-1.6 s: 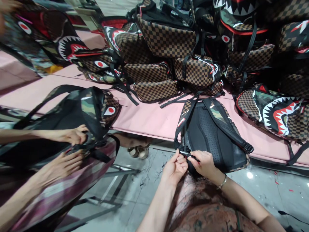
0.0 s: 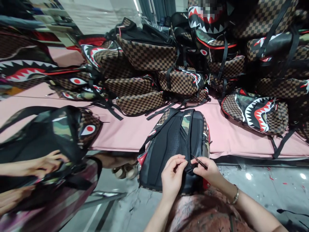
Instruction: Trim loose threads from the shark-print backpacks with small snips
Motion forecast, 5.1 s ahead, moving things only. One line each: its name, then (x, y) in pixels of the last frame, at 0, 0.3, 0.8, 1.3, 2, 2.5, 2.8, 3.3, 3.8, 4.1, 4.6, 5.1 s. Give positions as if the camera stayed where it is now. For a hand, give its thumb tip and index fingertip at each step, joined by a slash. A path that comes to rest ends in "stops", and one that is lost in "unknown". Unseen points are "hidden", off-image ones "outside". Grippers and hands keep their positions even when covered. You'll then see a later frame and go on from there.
checkered backpack with black padded back and camo straps: (175, 150) (175, 149) (175, 150) (173, 150) (174, 151) (174, 151) (173, 151) (171, 153) stops
small black thread snips: (199, 162) (199, 158) (197, 160) (195, 159) (198, 155) (194, 171) (195, 174) (194, 157) (193, 156) (190, 155) stops
left hand: (184, 162)/(186, 163) (184, 162)/(185, 164) (185, 161)/(186, 164) (185, 162)/(186, 162) (174, 157)/(178, 164) (185, 157)/(182, 162) (180, 154)/(178, 160) (179, 156)/(176, 157) (179, 157)/(176, 158) (179, 156)/(176, 159) (180, 156)/(178, 161) (181, 156)/(179, 162)
right hand: (194, 167)/(193, 161) (203, 160)/(202, 158) (201, 160)/(204, 160) (199, 159)/(201, 159) (201, 158)/(199, 157) (195, 169)/(196, 174) (194, 174)/(192, 167) (198, 157)/(195, 155) (196, 156)/(195, 155) (196, 155)/(195, 155) (193, 158)/(193, 159) (193, 157)/(193, 158)

